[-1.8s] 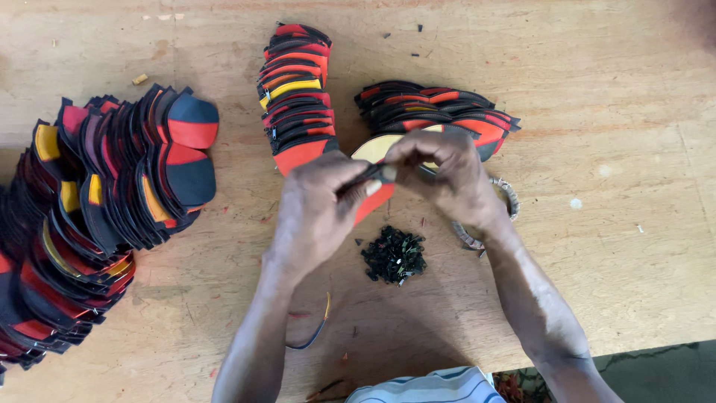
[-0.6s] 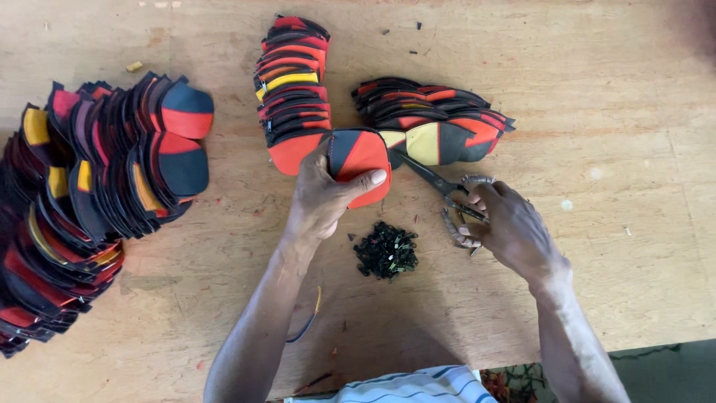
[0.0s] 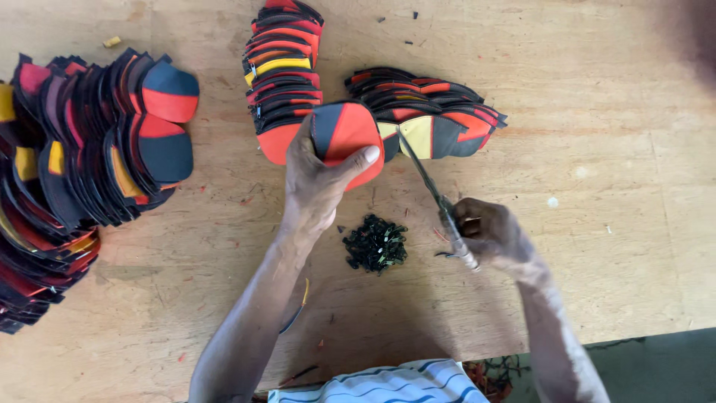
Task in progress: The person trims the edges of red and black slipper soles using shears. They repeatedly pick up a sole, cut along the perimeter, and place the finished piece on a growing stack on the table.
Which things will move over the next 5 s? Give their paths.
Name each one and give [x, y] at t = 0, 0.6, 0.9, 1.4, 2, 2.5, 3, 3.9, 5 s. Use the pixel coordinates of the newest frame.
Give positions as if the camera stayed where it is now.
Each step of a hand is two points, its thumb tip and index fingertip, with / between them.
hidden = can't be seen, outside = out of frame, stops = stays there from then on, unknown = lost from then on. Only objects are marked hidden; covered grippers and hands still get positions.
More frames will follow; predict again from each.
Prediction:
metal shears with wrapped handles: [444, 208] [411, 210] [410, 208] [411, 207] [410, 205] [414, 207] [410, 205] [414, 194] [413, 197]
red and dark gray sole piece: [348, 142] [355, 135] [355, 137] [358, 133] [359, 134] [359, 140] [361, 152] [369, 164] [365, 167]
left hand: [373, 152]/[349, 117] [385, 142]/[356, 108] [385, 141]/[356, 107] [388, 140]/[359, 108] [391, 141]/[363, 107] [386, 142]/[366, 111] [380, 135]/[362, 116] [384, 143]/[382, 131] [385, 145]/[382, 140]
right hand: [450, 239]/[453, 231] [386, 230]/[392, 222] [386, 229]/[400, 222] [391, 227]/[404, 225] [396, 226]/[413, 229] [397, 224]/[411, 233] [390, 222]/[408, 223] [393, 216]/[388, 194] [387, 220]/[399, 212]

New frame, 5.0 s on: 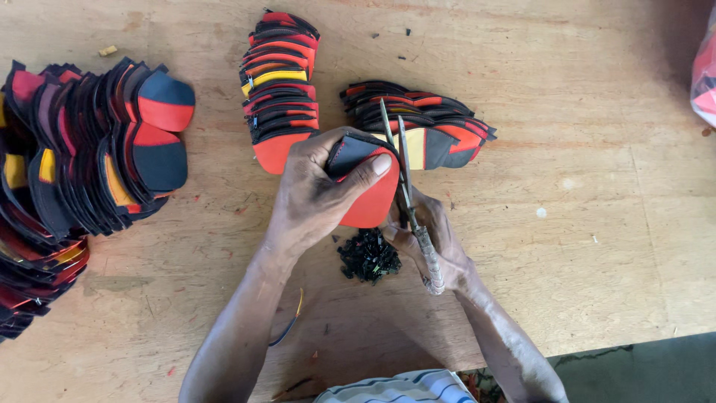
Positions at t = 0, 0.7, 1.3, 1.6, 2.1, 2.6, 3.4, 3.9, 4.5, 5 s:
metal shears with wrapped handles: [409, 210] [414, 217] [417, 223] [416, 226] [414, 231] [417, 236] [443, 215] [451, 207] [499, 231] [499, 231]
red and dark gray sole piece: [365, 181] [370, 190] [366, 191] [357, 194] [355, 195] [354, 202] [378, 197] [357, 198] [343, 164] [287, 141]
left hand: [385, 160]/[381, 156] [397, 166]/[382, 168] [395, 171]/[377, 163] [390, 182]/[380, 169] [389, 185]/[373, 175] [385, 194]/[373, 182] [395, 201]/[388, 173] [359, 199]/[366, 185] [330, 177]/[339, 131] [286, 188]/[325, 141]
right hand: [385, 233]/[396, 224] [392, 239]/[406, 231] [398, 243]/[416, 241] [405, 244]/[417, 243] [396, 251]/[411, 245] [406, 248]/[420, 251] [436, 241]/[454, 235] [456, 240]/[473, 216] [350, 179]/[353, 161] [408, 182]/[402, 153]

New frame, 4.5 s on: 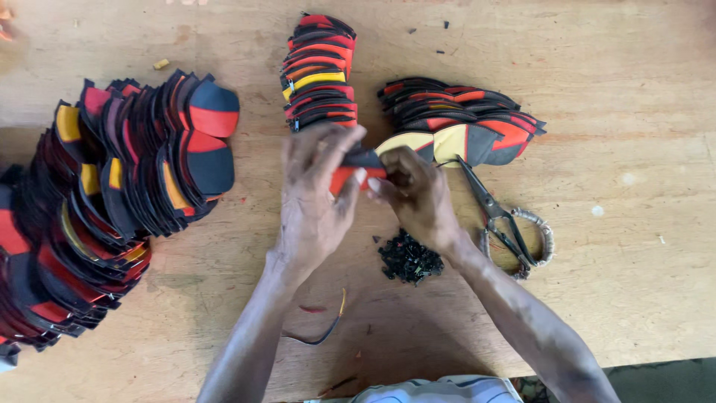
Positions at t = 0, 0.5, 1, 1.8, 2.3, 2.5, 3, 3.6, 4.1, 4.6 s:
red and dark gray sole piece: [356, 171] [306, 147] [296, 155] stops
yellow and black sole piece: [436, 146] [436, 146] [430, 151] [454, 163] [437, 186] [431, 181] [435, 179] [437, 159] [445, 168] [416, 192]
left hand: [350, 180]/[356, 135] [310, 191]/[347, 143] [387, 162]/[381, 145] [401, 152]/[405, 130] [412, 172]/[411, 158] [411, 174]/[408, 156] [402, 165]/[401, 155] [359, 152]/[359, 150] [364, 152]/[366, 147] [404, 177]/[403, 159]
right hand: [371, 181]/[374, 163] [432, 181]/[425, 152] [458, 181]/[454, 173] [432, 179]/[432, 165] [428, 169]/[440, 157] [430, 169]/[442, 158] [434, 170]/[447, 155] [437, 157]/[451, 163] [432, 159]/[475, 150] [402, 185]/[436, 165]

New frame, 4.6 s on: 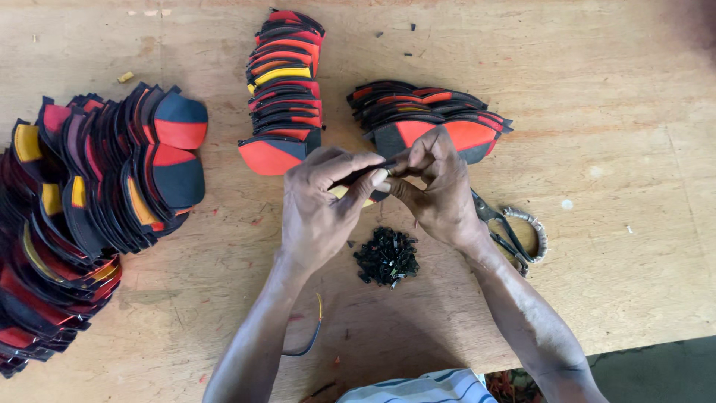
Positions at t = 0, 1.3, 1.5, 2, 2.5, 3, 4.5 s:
yellow and black sole piece: [367, 181] [343, 196] [358, 200] [351, 194] [357, 194] [372, 202] [344, 201]
small black zipper slider: hidden hidden hidden [384, 226] [403, 205] [402, 163] hidden
left hand: [382, 173]/[379, 156] [378, 197]/[375, 194] [352, 207]/[360, 179] [360, 182]/[336, 186] [368, 164]/[366, 162] [393, 178]/[377, 149] [294, 150]/[265, 120]
right hand: [383, 182]/[415, 161] [398, 217]/[389, 210] [397, 226]/[391, 218] [388, 224]/[385, 218] [413, 208]/[409, 198] [410, 165]/[407, 154] [403, 181]/[402, 169]

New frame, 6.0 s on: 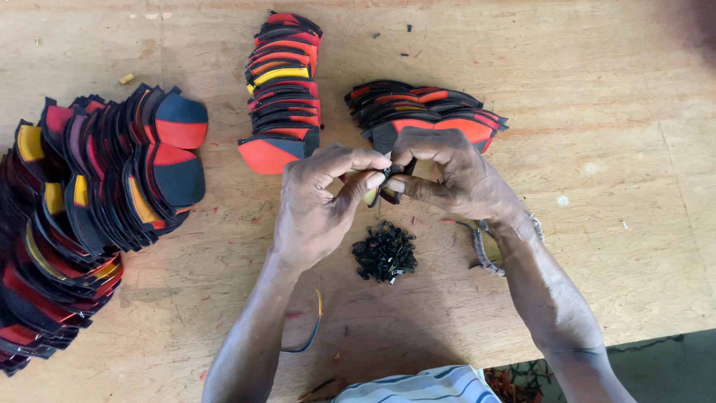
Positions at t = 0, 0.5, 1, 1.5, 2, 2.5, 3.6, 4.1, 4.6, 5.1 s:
yellow and black sole piece: [383, 187] [382, 186] [380, 186] [378, 187] [380, 189] [377, 169] [367, 206] [372, 189] [355, 152] [370, 132]
left hand: [378, 176]/[383, 160] [378, 176]/[383, 156] [376, 174]/[382, 156] [376, 174]/[381, 158] [371, 169]/[380, 160] [376, 174]/[368, 143] [364, 166]/[366, 167] [368, 147]/[367, 152] [350, 122]/[346, 103] [353, 107]/[346, 91]
right hand: [389, 189]/[397, 177] [392, 186]/[394, 175] [393, 181]/[394, 172] [391, 184]/[392, 174] [389, 182]/[394, 171] [388, 186]/[392, 165] [391, 202]/[363, 196] [408, 177]/[384, 166] [387, 150]/[389, 152] [392, 118]/[397, 121]

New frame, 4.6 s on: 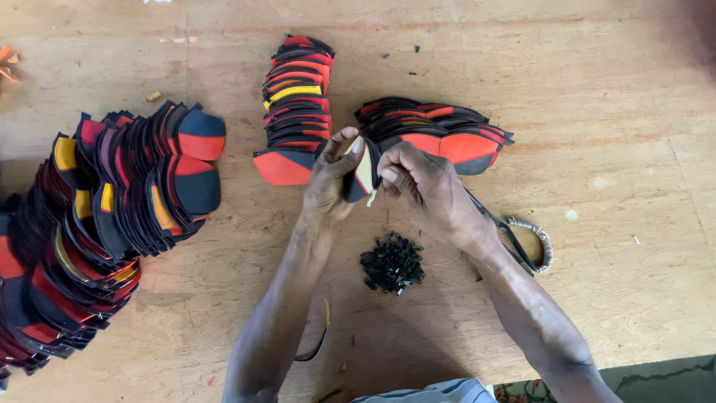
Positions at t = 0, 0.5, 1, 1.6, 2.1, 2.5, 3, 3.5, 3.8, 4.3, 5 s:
yellow and black sole piece: [361, 171] [375, 153] [380, 153] [379, 156] [369, 198] [384, 197] [380, 131] [397, 132] [403, 143] [396, 149] [392, 154]
left hand: [359, 145]/[355, 128] [362, 132]/[356, 118] [364, 129]/[366, 119] [365, 131]/[370, 116] [374, 175]/[380, 123] [381, 176]/[372, 126] [398, 148]/[376, 98] [389, 148]/[384, 114] [384, 145]/[386, 126] [381, 143]/[374, 135] [376, 140]/[375, 148]
right hand: [388, 168]/[390, 170] [392, 139]/[397, 142] [404, 131]/[402, 135] [397, 135]/[401, 139] [404, 190]/[392, 165] [401, 190]/[399, 187] [447, 111]/[404, 128] [398, 142]/[392, 151] [394, 149]/[390, 157] [391, 159]/[387, 160] [376, 174]/[373, 160]

